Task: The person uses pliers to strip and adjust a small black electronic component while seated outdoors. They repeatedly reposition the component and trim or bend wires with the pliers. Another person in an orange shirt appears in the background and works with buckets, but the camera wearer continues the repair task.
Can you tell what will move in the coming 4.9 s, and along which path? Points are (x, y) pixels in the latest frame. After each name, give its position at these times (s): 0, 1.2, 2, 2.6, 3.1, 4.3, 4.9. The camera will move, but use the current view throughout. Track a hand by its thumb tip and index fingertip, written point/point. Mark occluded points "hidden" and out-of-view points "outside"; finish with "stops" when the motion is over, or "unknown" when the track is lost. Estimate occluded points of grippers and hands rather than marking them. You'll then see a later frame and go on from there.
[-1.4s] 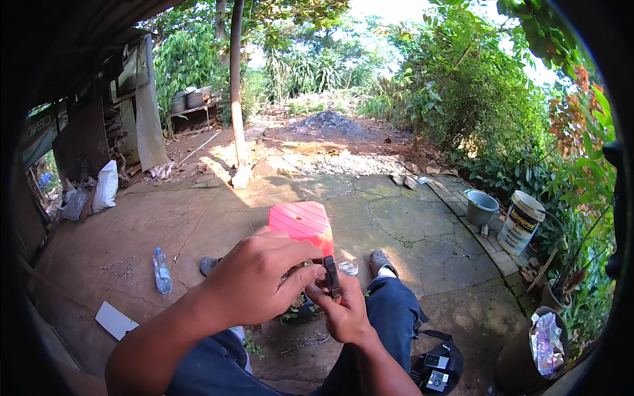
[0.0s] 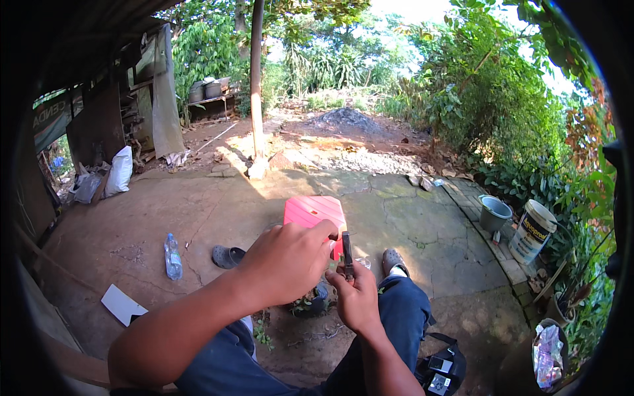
pliers with orange and black handles: (348, 259) (341, 274) (357, 264) (355, 268) (357, 282) (360, 290) (366, 280)
short thin silver wire: hidden hidden hidden (353, 256) (358, 280) (361, 291) (360, 286)
left hand: (328, 244)/(327, 240) (334, 260)/(326, 267) (324, 253)/(320, 250) (332, 261)/(330, 248) (328, 282)/(328, 275) (334, 295)/(335, 285) (345, 288)/(347, 280)
right hand: (328, 274)/(336, 280) (328, 280)/(340, 278) (334, 278)/(340, 249) (340, 276)/(352, 262) (343, 288)/(356, 270) (346, 290)/(356, 281) (342, 278)/(353, 261)

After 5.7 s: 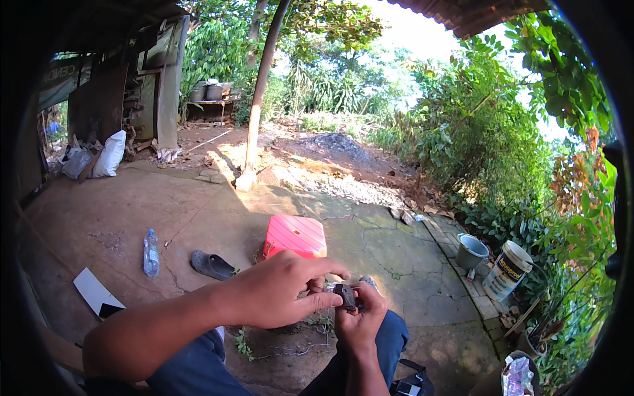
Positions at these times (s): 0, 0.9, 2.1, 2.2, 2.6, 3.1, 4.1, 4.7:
pliers with orange and black handles: (348, 297) (348, 303) (345, 305) (345, 306) (348, 311) (338, 312) (345, 297) (328, 297)
short thin silver wire: hidden (351, 305) (349, 309) (349, 309) (352, 312) (340, 313) (346, 293) (336, 289)
left hand: (338, 300)/(342, 281) (322, 305)/(340, 299) (328, 311)/(331, 303) (328, 311)/(331, 302) (340, 303)/(334, 325) (327, 309)/(315, 332) (324, 291)/(321, 309) (310, 290)/(314, 295)
right hand: (337, 295)/(345, 293) (338, 299)/(350, 295) (337, 303)/(349, 293) (338, 301)/(350, 292) (342, 306)/(352, 300) (333, 308)/(344, 302) (335, 296)/(347, 294) (315, 300)/(322, 297)

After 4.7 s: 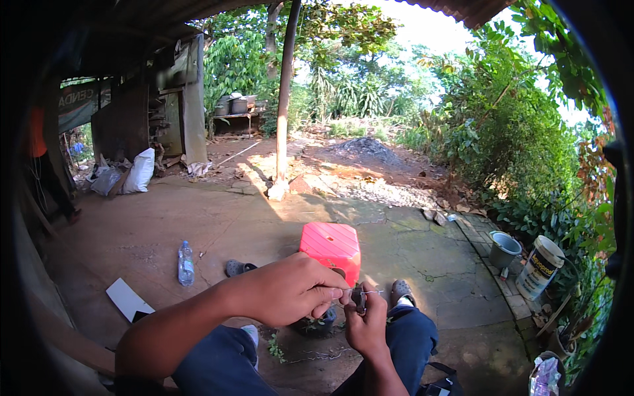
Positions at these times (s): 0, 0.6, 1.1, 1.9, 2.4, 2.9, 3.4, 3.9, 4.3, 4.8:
pliers with orange and black handles: (359, 300) (329, 311) (313, 278) (317, 284) (318, 284) (336, 273) (341, 274) (341, 276) (344, 277) (357, 280)
short thin silver wire: (365, 292) (338, 301) hidden hidden hidden hidden hidden hidden hidden hidden
left hand: (338, 293)/(342, 299) (327, 307)/(317, 303) (316, 256)/(309, 260) (321, 263)/(313, 264) (321, 260)/(302, 268) (326, 248)/(312, 258) (333, 259)/(321, 260) (341, 256)/(329, 259) (344, 247)/(329, 282) (356, 258)/(342, 302)
right hand: (346, 303)/(352, 301) (317, 312)/(326, 310) (300, 283)/(314, 282) (312, 291)/(318, 285) (314, 292)/(323, 287) (327, 281)/(332, 287) (328, 281)/(335, 290) (331, 281)/(338, 291) (332, 282)/(337, 287) (343, 284)/(347, 289)

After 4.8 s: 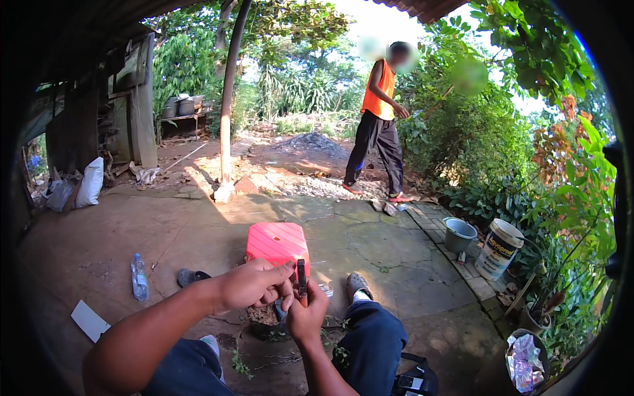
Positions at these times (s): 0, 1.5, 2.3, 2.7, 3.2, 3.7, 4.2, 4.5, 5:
pliers with orange and black handles: (302, 282) (291, 283) (285, 288) (286, 288) (289, 283) (287, 286) (293, 289) (307, 288) (380, 278)
left hand: (293, 261)/(285, 307) (275, 263)/(274, 264) (270, 269)/(274, 266) (273, 279)/(272, 269) (271, 269)/(275, 266) (263, 266)/(274, 262) (268, 270)/(274, 264) (285, 287)/(295, 263) (314, 303)/(338, 255)
right hand: (288, 288)/(292, 292) (276, 288)/(285, 288) (271, 301)/(280, 283) (272, 290)/(281, 295) (273, 289)/(279, 291) (270, 294)/(281, 281) (276, 287)/(284, 294) (289, 282)/(296, 293) (345, 279)/(353, 289)

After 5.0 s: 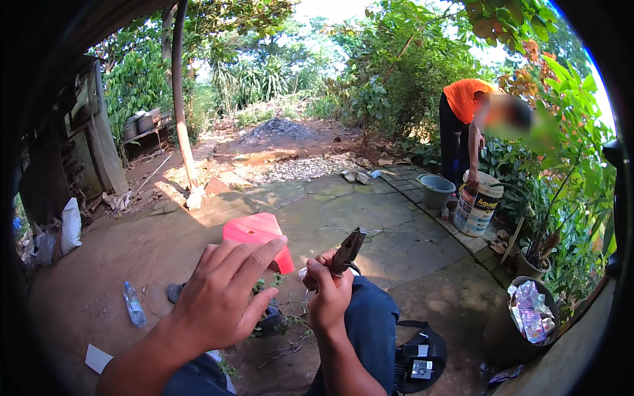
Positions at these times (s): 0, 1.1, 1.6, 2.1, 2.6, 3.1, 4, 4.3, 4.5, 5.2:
pliers with orange and black handles: (345, 253) (327, 268) (320, 262) (309, 263) (311, 262) (308, 269) (300, 263) (301, 262) (302, 262) (284, 272)
short thin silver wire: (365, 234) (321, 245) (314, 238) (301, 240) (309, 238) (301, 238) (287, 238) (287, 237) (267, 241) (261, 260)
left hand: (272, 295)/(281, 239) (309, 247)/(311, 275) (299, 243)/(295, 266) (291, 241)/(288, 260) (296, 239)/(293, 262) (299, 241)/(287, 254) (280, 245)/(271, 255) (275, 244)/(273, 244) (249, 244)/(251, 241) (239, 262)/(246, 252)
right hand: (308, 262)/(319, 270) (298, 275)/(300, 276) (293, 269)/(297, 272) (287, 268)/(292, 268) (291, 266)/(298, 271) (294, 269)/(310, 282) (289, 273)/(302, 277) (290, 272)/(303, 278) (289, 272)/(305, 285) (283, 287)/(294, 269)

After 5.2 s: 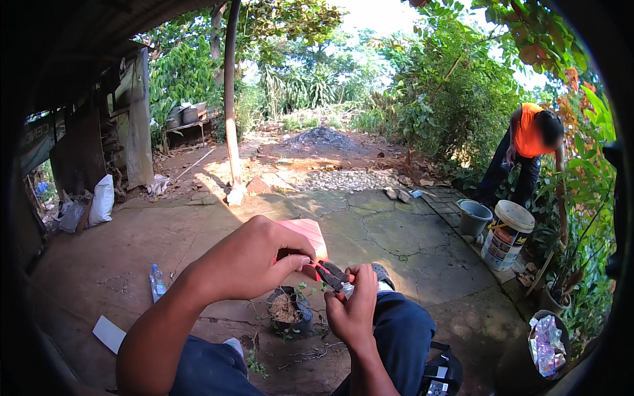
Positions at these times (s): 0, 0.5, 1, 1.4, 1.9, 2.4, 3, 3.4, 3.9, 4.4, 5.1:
pliers with orange and black handles: (335, 279) (330, 280) (330, 280) (326, 280) (327, 283) (318, 287) (323, 295) (322, 291) (321, 288) (325, 287) (320, 284)
short thin silver wire: (319, 265) (324, 273) (321, 267) (315, 269) (314, 278) (312, 286) (313, 286) (314, 285) (315, 285) (316, 286) (313, 282)
left hand: (303, 265)/(311, 256) (305, 268)/(309, 260) (310, 265)/(311, 260) (304, 267)/(299, 270) (302, 276)/(313, 272) (293, 282)/(303, 276) (304, 285)/(313, 279) (304, 280)/(313, 274) (295, 281)/(301, 274) (296, 286)/(302, 278) (291, 278)/(288, 279)
right hand: (331, 294)/(346, 278) (331, 292)/(342, 280) (321, 288)/(328, 284) (316, 292)/(325, 294) (309, 290)/(318, 288) (317, 291)/(329, 288) (307, 309)/(315, 303) (301, 310)/(306, 294) (311, 300)/(326, 287) (319, 296)/(334, 284) (327, 297)/(336, 283)

